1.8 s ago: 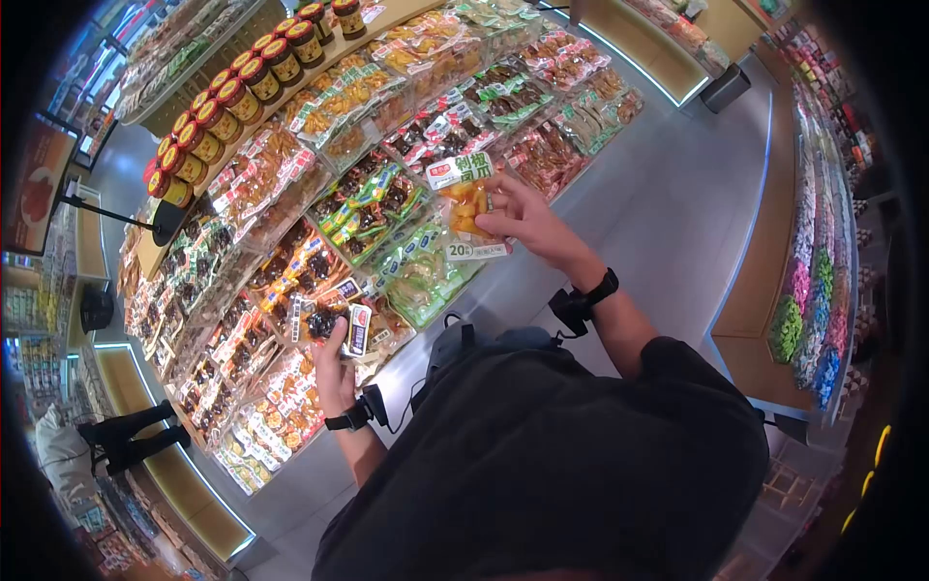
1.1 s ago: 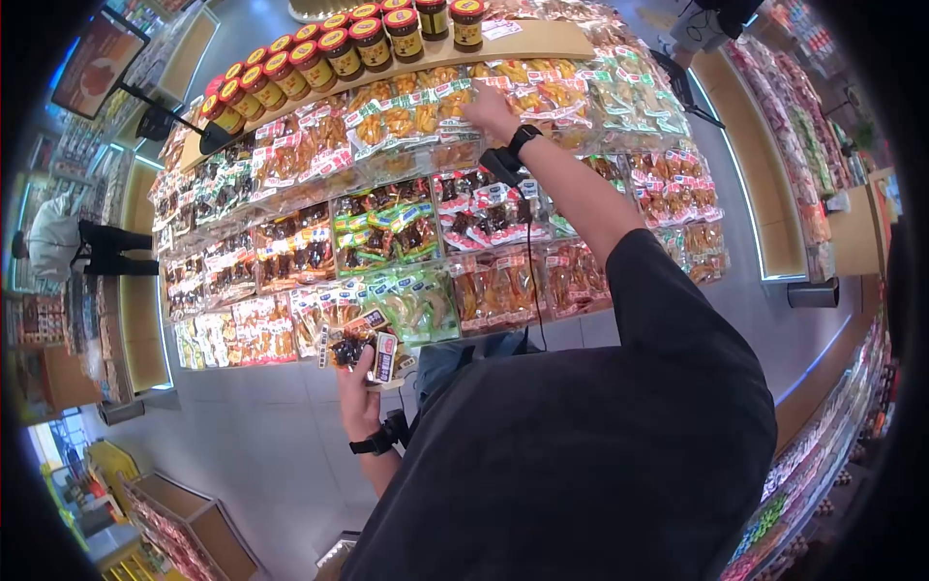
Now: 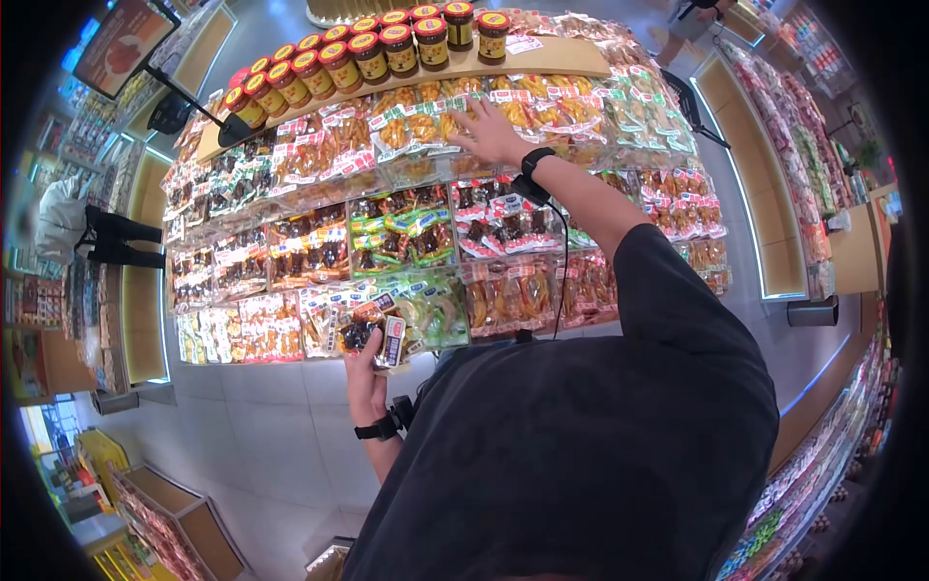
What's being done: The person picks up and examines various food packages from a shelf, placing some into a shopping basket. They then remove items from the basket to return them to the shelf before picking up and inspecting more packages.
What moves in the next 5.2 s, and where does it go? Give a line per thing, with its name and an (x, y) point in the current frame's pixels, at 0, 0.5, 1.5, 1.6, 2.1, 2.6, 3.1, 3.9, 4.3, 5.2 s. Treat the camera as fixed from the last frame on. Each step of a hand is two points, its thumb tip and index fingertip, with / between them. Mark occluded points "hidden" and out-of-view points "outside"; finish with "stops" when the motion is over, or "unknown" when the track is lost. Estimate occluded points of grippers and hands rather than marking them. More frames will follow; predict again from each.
dark meat snack packet with purple label: (363, 337) (368, 324) (483, 306) (500, 316) (616, 372) (637, 391) (642, 391) (653, 402) (676, 404) (639, 410)
spicy chicken packet with red lettering: hidden hidden hidden hidden (583, 358) (622, 368) (644, 364) (653, 377) (672, 381) (628, 396)
bunch of dark snack packets with purple labels: (373, 309) (381, 299) (503, 290) (522, 300) (585, 388) (626, 382) (627, 378) (639, 375) (643, 371) (596, 398)
left hand: (375, 330)/(370, 317) (381, 320)/(379, 305) (503, 314)/(502, 291) (520, 324)/(519, 304) (595, 365)/(594, 364) (632, 375)/(624, 385) (642, 361)/(627, 379) (653, 371)/(649, 366) (626, 376)/(634, 371) (596, 398)/(590, 380)
right hand: (454, 135)/(453, 107) (447, 153)/(456, 114) (512, 332)/(526, 306) (526, 334)/(541, 315) (639, 384)/(641, 383) (640, 403)/(647, 390) (645, 400)/(640, 385) (658, 408)/(653, 392) (677, 410)/(672, 396) (643, 414)/(634, 405)

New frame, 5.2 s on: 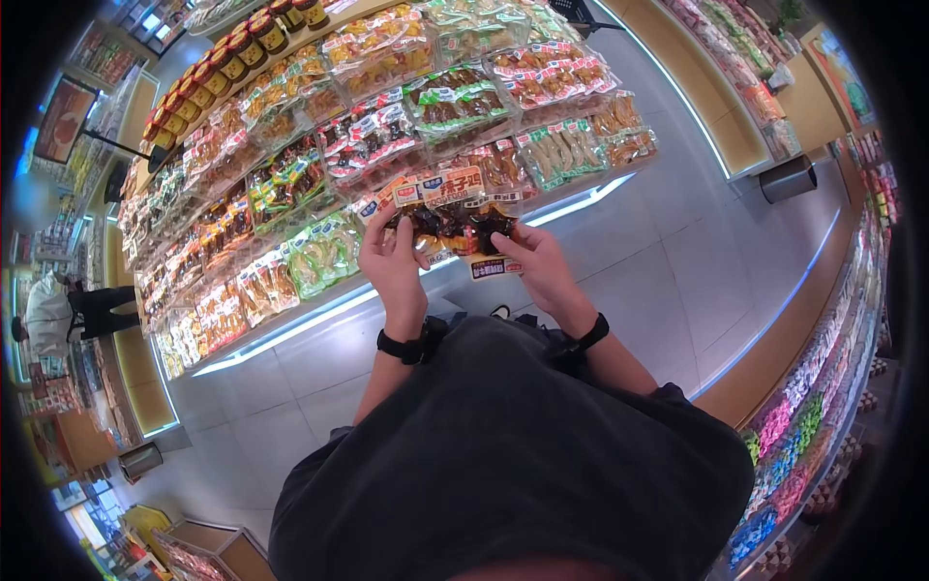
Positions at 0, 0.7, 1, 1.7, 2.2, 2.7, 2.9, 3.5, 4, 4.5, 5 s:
dark meat snack packet with purple label: (492, 234) (486, 230) (483, 235) (396, 215) (325, 226) (322, 211) (338, 209) (275, 245) (206, 314) (182, 329) (167, 297)
spicy chicken packet with red lettering: (459, 215) (463, 206) (460, 212) (369, 206) (303, 223) (277, 247) (279, 258) (248, 295) (209, 353) (185, 361) (167, 332)
bunch of dark snack packets with purple labels: (412, 222) (431, 221) (439, 229) (340, 224) (284, 238) (260, 263) (263, 274) (235, 310) (203, 365) (181, 370) (160, 343)
left hand: (406, 220)/(396, 204) (433, 222)/(430, 217) (431, 229)/(432, 229) (333, 221)/(347, 216) (295, 232)/(300, 229) (272, 256)/(276, 256) (273, 266)/(276, 264) (244, 305)/(246, 299) (206, 362)/(209, 355) (183, 366)/(187, 361) (164, 340)/(167, 334)
right hand: (497, 236)/(486, 232) (490, 232)/(479, 225) (487, 235)/(478, 229) (402, 212)/(399, 211) (326, 224)/(327, 225) (323, 200)/(324, 202) (340, 205)/(343, 205) (284, 239)/(285, 235) (215, 315)/(221, 312) (183, 322)/(189, 318) (170, 293)/(170, 288)

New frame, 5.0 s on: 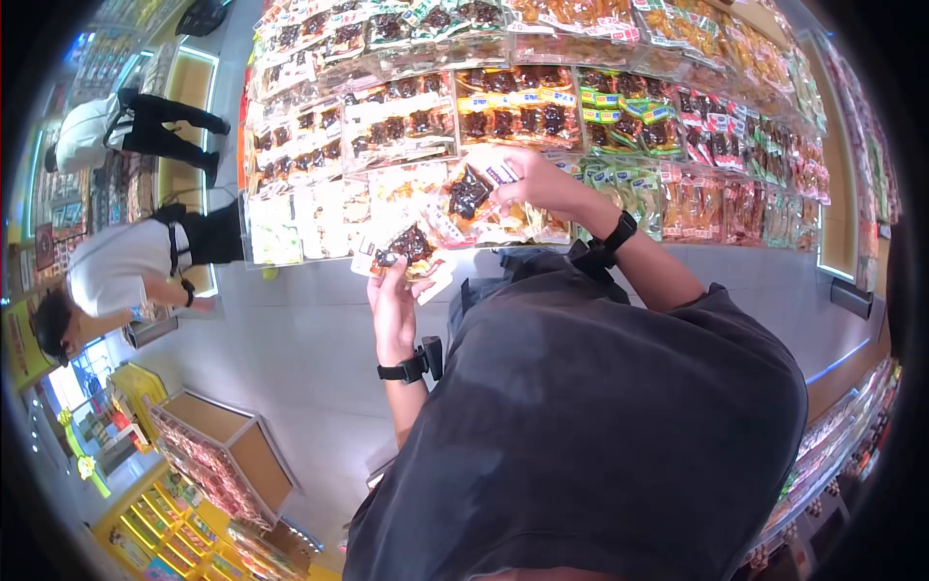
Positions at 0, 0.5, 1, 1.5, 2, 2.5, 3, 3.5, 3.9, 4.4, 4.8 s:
dark meat snack packet with purple label: (470, 195) (382, 196) (318, 145) (321, 151) (308, 143) (289, 141) stops
spicy chicken packet with red lettering: (411, 244) (325, 247) (267, 279) (252, 287) (246, 290) (250, 301) (250, 300) (253, 298) (247, 293) (211, 271) (209, 258)
bunch of dark snack packets with purple labels: (385, 259) (306, 257) (255, 286) (242, 295) (236, 300) (238, 312) (238, 310) (242, 310) (236, 304) (203, 278) (199, 261)
left hand: (404, 259)/(401, 245) (314, 258)/(317, 245) (261, 289)/(267, 279) (247, 297)/(251, 288) (242, 301)/(245, 291) (245, 312)/(247, 303) (244, 310)/(246, 302) (248, 310)/(250, 303) (241, 303)/(244, 295) (206, 279)/(211, 270) (203, 265)/(209, 254)
right hand: (493, 194)/(480, 180) (391, 176)/(393, 186) (322, 137)/(322, 136) (327, 150)/(330, 146) (311, 144)/(309, 144) (293, 129)/(293, 135) (277, 166)/(274, 143) (283, 161)/(280, 137) (281, 148)/(274, 133) (264, 185)/(265, 165) (257, 187)/(262, 165)

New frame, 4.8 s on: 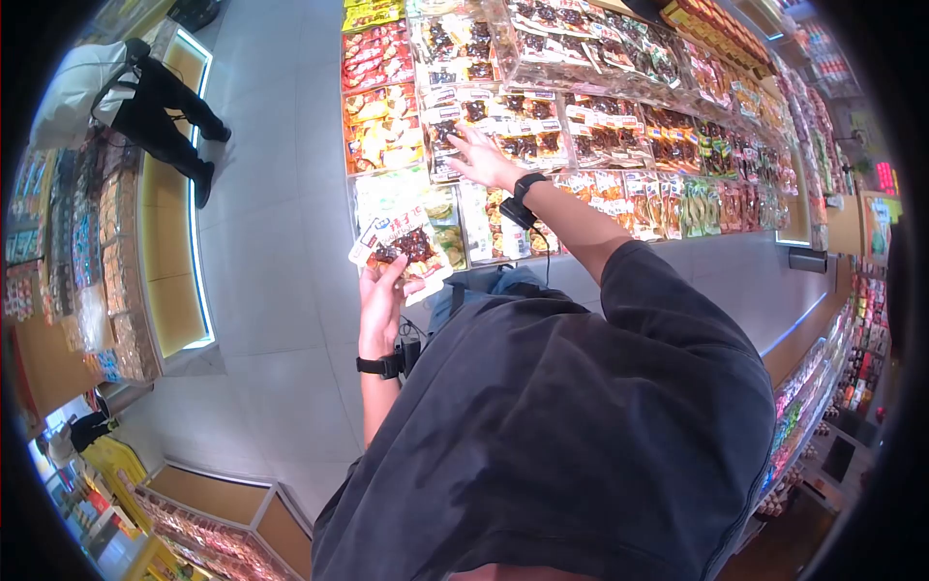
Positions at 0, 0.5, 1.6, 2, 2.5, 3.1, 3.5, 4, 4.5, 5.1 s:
spicy chicken packet with red lettering: (409, 247) (417, 244) (438, 229) (475, 223) (491, 232) (531, 219) (566, 214) (567, 222) (540, 241) (499, 241)
bunch of dark snack packets with purple labels: (379, 254) (388, 251) (404, 242) (436, 232) (454, 231) (500, 212) (532, 205) (542, 217) (508, 235) (468, 228)
left hand: (401, 257)/(398, 243) (409, 253)/(408, 242) (433, 242)/(418, 225) (464, 235)/(446, 217) (477, 236)/(465, 220) (522, 223)/(513, 204) (549, 216)/(542, 205) (559, 222)/(557, 216) (527, 244)/(520, 234) (485, 245)/(477, 227)
right hand: (451, 162)/(453, 137) (457, 143)/(475, 128) (460, 195)/(461, 198) (483, 225)/(467, 209) (504, 232)/(489, 228) (548, 217)/(537, 215) (581, 209)/(569, 210) (582, 215)/(569, 218) (558, 232)/(545, 238) (511, 238)/(514, 244)

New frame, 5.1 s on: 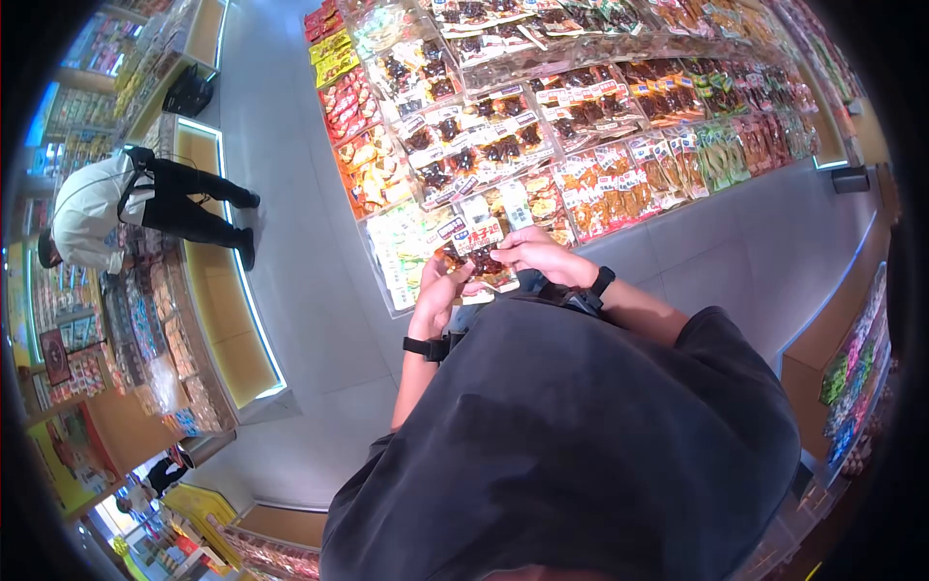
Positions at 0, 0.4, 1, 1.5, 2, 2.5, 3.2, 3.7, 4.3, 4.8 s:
spicy chicken packet with red lettering: (483, 259) (439, 282) (382, 331) (310, 337) (237, 252) (263, 151) (298, 96) (300, 134) (310, 195) (194, 154)
bunch of dark snack packets with purple labels: (451, 253) (408, 272) (357, 308) (286, 317) (221, 237) (244, 138) (295, 73) (299, 67) (296, 79) (296, 87)
left hand: (470, 265)/(462, 249) (423, 281)/(425, 266) (368, 329)/(371, 307) (296, 333)/(301, 316) (226, 251)/(233, 237) (246, 152)/(257, 139) (282, 91)/(300, 81) (294, 72)/(304, 75) (295, 72)/(299, 80) (294, 78)/(298, 88)
right hand: (492, 253)/(498, 258) (446, 281)/(455, 286) (397, 332)/(398, 335) (319, 340)/(325, 342) (239, 254)/(245, 256) (269, 156)/(271, 163) (298, 104)/(297, 107) (302, 139)/(299, 145) (313, 196)/(312, 205) (202, 151)/(207, 151)

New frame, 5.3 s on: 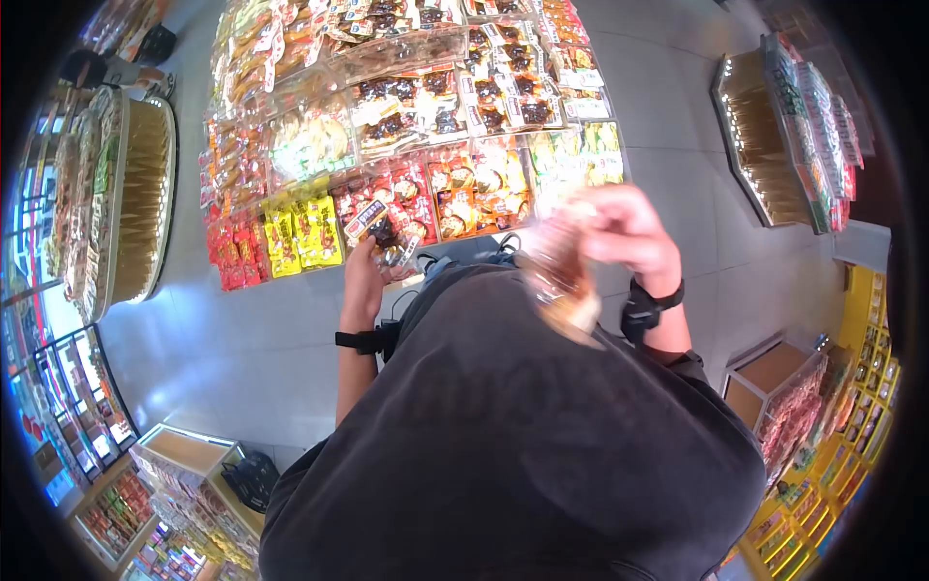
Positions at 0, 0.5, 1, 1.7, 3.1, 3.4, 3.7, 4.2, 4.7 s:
spicy chicken packet with red lettering: (560, 276) (473, 220) (471, 222) (463, 216) (454, 234) (455, 232) (458, 230) (453, 229) (449, 229)
bunch of dark snack packets with purple labels: (382, 232) (415, 202) (417, 204) (413, 202) (433, 185) (429, 183) (428, 183) (434, 178) (435, 174)
left hand: (369, 237)/(385, 233) (402, 205)/(420, 199) (406, 206)/(420, 212) (400, 205)/(410, 211) (457, 221)/(447, 199) (450, 218)/(445, 206) (428, 201)/(435, 206) (459, 217)/(450, 194) (456, 220)/(450, 195)
right hand: (580, 234)/(584, 239) (490, 216)/(498, 227) (486, 224)/(489, 222) (481, 225)/(480, 213) (470, 239)/(474, 235) (472, 236)/(476, 235) (476, 230)/(481, 230) (475, 230)/(480, 230) (479, 215)/(478, 217)

